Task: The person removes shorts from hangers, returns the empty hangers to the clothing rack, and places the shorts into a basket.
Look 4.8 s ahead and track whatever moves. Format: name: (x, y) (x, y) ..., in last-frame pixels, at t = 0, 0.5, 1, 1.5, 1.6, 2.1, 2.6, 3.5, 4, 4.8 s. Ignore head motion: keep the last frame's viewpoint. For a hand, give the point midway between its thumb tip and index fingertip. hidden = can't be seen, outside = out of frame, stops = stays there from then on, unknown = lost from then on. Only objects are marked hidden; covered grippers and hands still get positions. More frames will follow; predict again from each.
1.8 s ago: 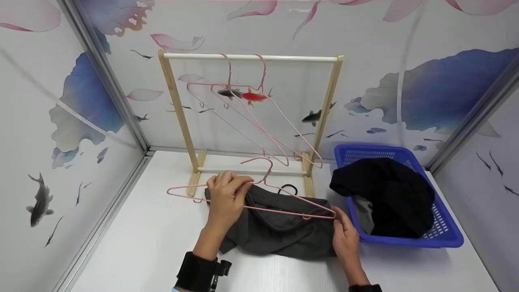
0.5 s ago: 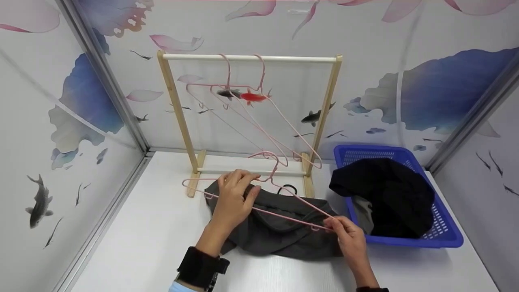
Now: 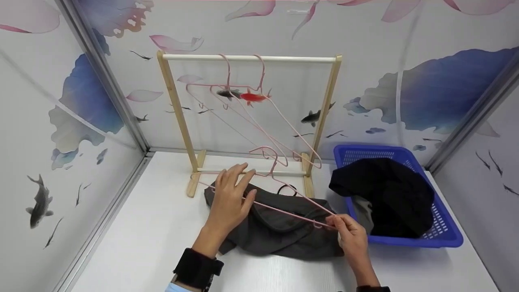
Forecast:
pink wire hanger: (268, 193) (267, 180) (266, 160) (263, 141) (263, 138) (260, 123) (247, 114) (232, 114) stops
left hand: (259, 180) (253, 186) (249, 191) (245, 189) (245, 189) (246, 185) (247, 184) (246, 186) stops
right hand: (334, 218) (334, 210) (335, 201) (332, 186) (331, 183) (324, 168) (310, 154) (287, 144) (283, 146) (294, 157)

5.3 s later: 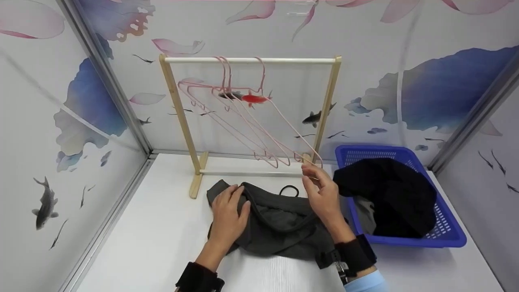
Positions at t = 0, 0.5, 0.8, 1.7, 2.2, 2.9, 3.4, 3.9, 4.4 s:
dark gray shorts: (276, 223) (276, 223) (276, 223) (276, 223) (276, 223) (278, 224) (283, 227) (295, 226) (306, 216)
left hand: (251, 194) (252, 196) (254, 197) (253, 201) (252, 204) (251, 213) stops
right hand: (307, 173) (307, 194) (303, 205) (282, 219) (271, 216) (274, 219) (292, 217) (312, 208) (322, 197)

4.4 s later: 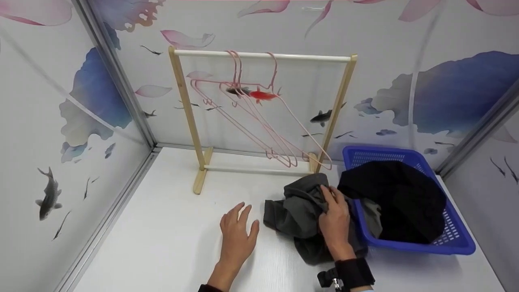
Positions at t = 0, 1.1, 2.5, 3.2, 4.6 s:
dark gray shorts: (313, 217) (304, 233) (321, 223) (346, 203) (385, 189)
left hand: (258, 212) (257, 213) (277, 214) (296, 204) (315, 197)
right hand: (329, 198) (293, 229) (343, 215) (373, 199) (417, 185)

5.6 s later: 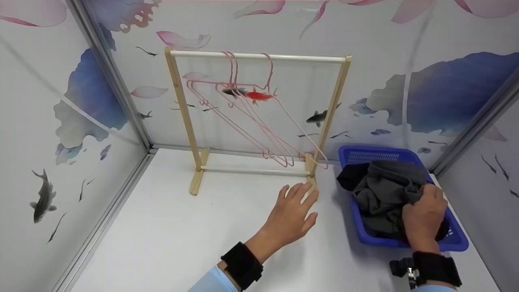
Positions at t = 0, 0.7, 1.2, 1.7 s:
left hand: (320, 201) (313, 200) (296, 200) (269, 196)
right hand: (421, 198) (414, 203) (422, 205) (414, 181)

